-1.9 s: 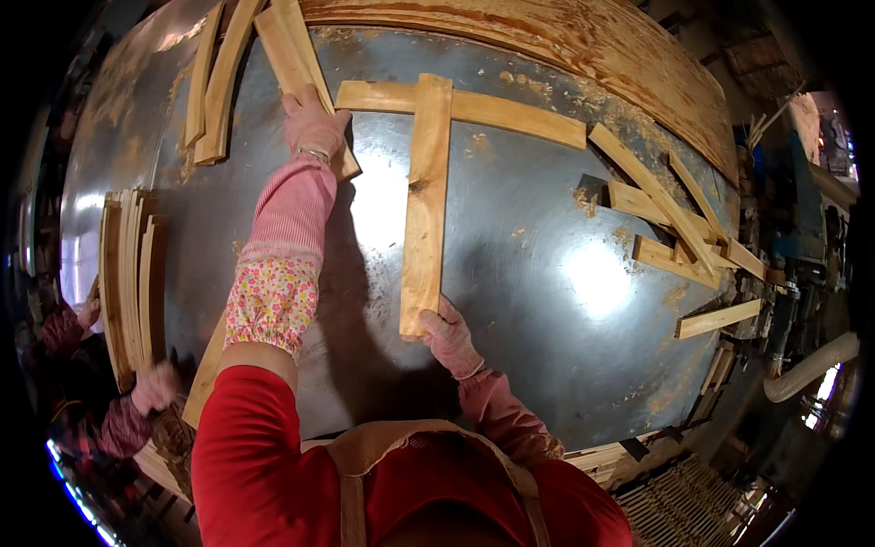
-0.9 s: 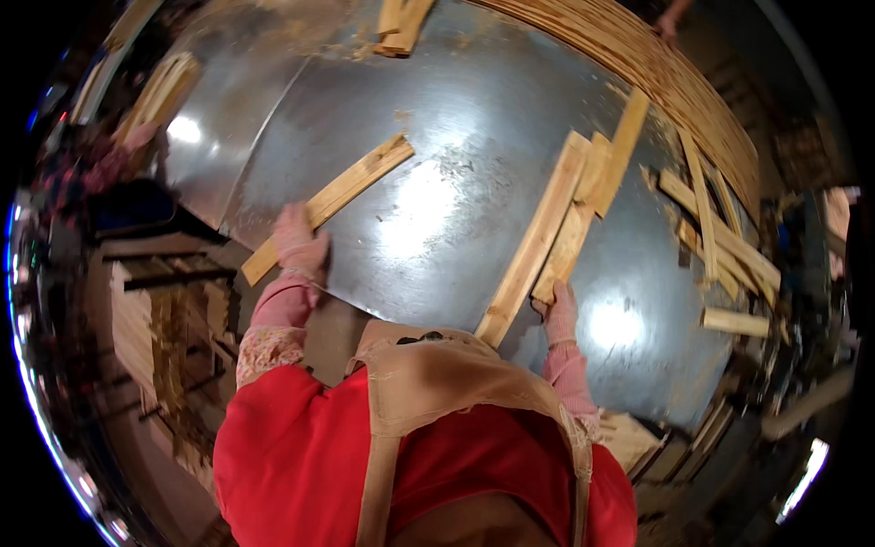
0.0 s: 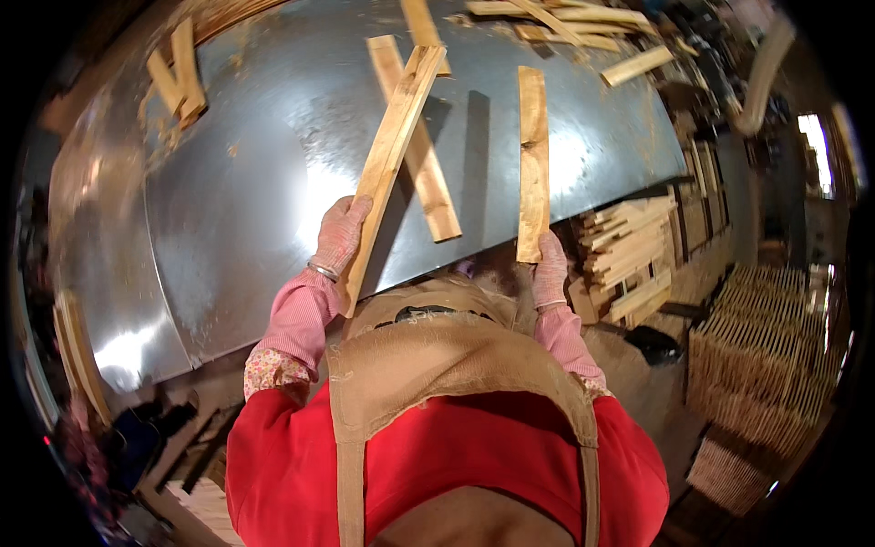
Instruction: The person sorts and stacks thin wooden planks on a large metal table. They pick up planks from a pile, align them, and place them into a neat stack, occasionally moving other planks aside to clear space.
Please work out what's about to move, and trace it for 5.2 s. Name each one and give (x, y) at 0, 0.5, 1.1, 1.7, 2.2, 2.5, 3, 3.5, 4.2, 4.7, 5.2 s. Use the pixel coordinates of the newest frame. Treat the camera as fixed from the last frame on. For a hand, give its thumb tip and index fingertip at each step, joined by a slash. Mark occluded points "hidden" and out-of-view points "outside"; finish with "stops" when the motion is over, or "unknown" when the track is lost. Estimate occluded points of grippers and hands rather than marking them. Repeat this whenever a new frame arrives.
wooden plank with dark knot: (533, 161) (629, 232) (654, 241) (664, 299) hidden hidden hidden hidden hidden hidden hidden
stack of wooden planks: (417, 144) (417, 144) (417, 144) (417, 144) (417, 144) (417, 144) (417, 144) (401, 109) (390, 112) (390, 107) (384, 116)
cracked wooden plank: (387, 161) (565, 157) (575, 164) (612, 170) (570, 126) (495, 125) (407, 111) (557, 89) (640, 157) (510, 34) outside
left hand: (368, 199)/(363, 205) (540, 183)/(527, 177) (568, 183)/(556, 186) (604, 194)/(592, 186) (603, 152)/(576, 131) (528, 105)/(488, 90) (395, 85)/(368, 83) (433, 162)/(402, 145) (420, 175)/(394, 154) (424, 177)/(402, 156) (428, 188)/(404, 165)
right hand: (546, 235)/(539, 227) (594, 289)/(598, 279) (626, 298)/(622, 292) (629, 279)/(630, 277) (584, 248)/(571, 217) (554, 244)/(539, 217) (493, 205)/(486, 196) (569, 160)/(565, 159) (621, 195)/(612, 197) (540, 70)/(536, 75) (414, 28)/(424, 12)

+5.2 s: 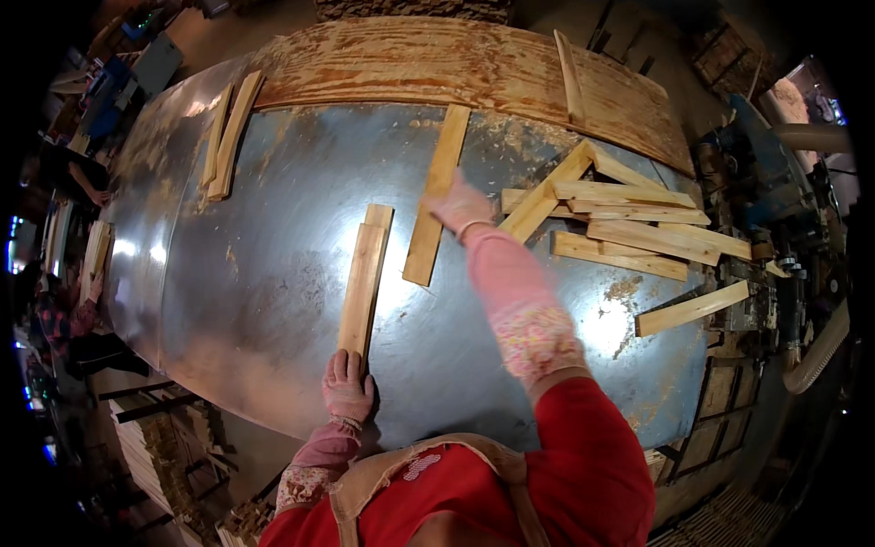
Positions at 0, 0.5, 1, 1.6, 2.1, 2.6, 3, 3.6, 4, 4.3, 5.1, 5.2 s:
stack of wooden planks: (361, 294) (374, 271) (388, 280) (397, 286) (388, 290) (374, 334) (367, 354) (380, 320) (391, 325) (375, 327) (382, 305) (379, 306)
tan wooden plank: (437, 191) (391, 273) hidden hidden hidden hidden hidden hidden hidden hidden hidden hidden
yellowish wooden plank: (547, 194) (547, 194) (518, 244) (421, 278) hidden hidden hidden hidden hidden hidden hidden hidden
wooden plank with small knots: hidden hidden (627, 193) (615, 185) (572, 295) (533, 320) (367, 358) (267, 360) stops
pale wooden plank: hidden hidden (591, 290) (591, 290) (591, 290) (591, 290) (591, 290) (588, 276) (396, 308) hidden hidden hidden
pinkish wooden plank: hidden hidden hidden hidden hidden hidden hidden hidden (596, 305) (591, 254) (402, 304) hidden
left hand: (369, 380)/(353, 354) (392, 352)/(364, 328) (405, 353)/(372, 326) (414, 366)/(371, 333) (395, 365)/(358, 329) (383, 384)/(344, 352) (345, 376)/(344, 358) (400, 376)/(363, 339) (399, 377)/(379, 363) (387, 382)/(357, 347) (395, 374)/(359, 335) (395, 373)/(359, 336)
right hand: (433, 201)/(462, 175) (396, 302)/(401, 284) (481, 313)/(499, 276) (561, 172)/(575, 176) (533, 337)/(553, 311) (544, 345)/(545, 315) (444, 369)/(438, 335) (586, 293)/(608, 281) (408, 354)/(413, 337) (560, 306)/(587, 287) (587, 244)/(614, 232) (575, 252)/(604, 239)

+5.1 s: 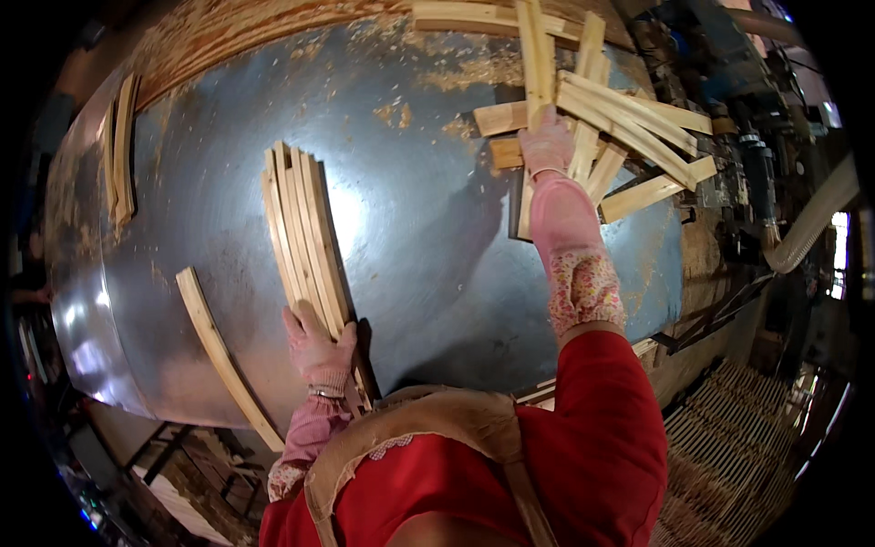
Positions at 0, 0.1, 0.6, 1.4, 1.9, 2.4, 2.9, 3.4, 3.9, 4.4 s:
stack of wooden planks: (309, 260) (307, 263) (307, 270) (309, 260) (297, 265) (313, 273) (285, 308) (266, 347) (284, 303) (245, 324)
wooden plank with small knots: (224, 361) (224, 361) (224, 361) (224, 361) (224, 361) (224, 361) (224, 361) (224, 361) (224, 361) (211, 345)
yellowish wooden plank: (536, 62) (527, 68) (329, 274) hidden hidden hidden hidden hidden hidden hidden
pale wooden plank: hidden (540, 128) (540, 128) (397, 260) hidden hidden hidden hidden hidden hidden
pair of pale wooden planks: (629, 120) (629, 120) (629, 120) (629, 120) (609, 128) (541, 259) (535, 242) (486, 261) (302, 299) hidden
left hand: (349, 329)/(298, 301) (349, 327)/(299, 302) (348, 324)/(293, 295) (345, 327)/(289, 296) (331, 335)/(280, 305) (351, 319)/(296, 286) (290, 336)/(270, 290) (240, 375)/(256, 334) (266, 347)/(248, 334) (233, 366)/(223, 353)
right hand: (521, 129)/(549, 110) (509, 140)/(539, 120) (425, 270)/(434, 233) (472, 216)/(480, 171) (521, 148)/(526, 132) (514, 283)/(560, 261) (513, 271)/(555, 261) (459, 280)/(506, 253) (308, 334)/(333, 289) (276, 377)/(288, 323)

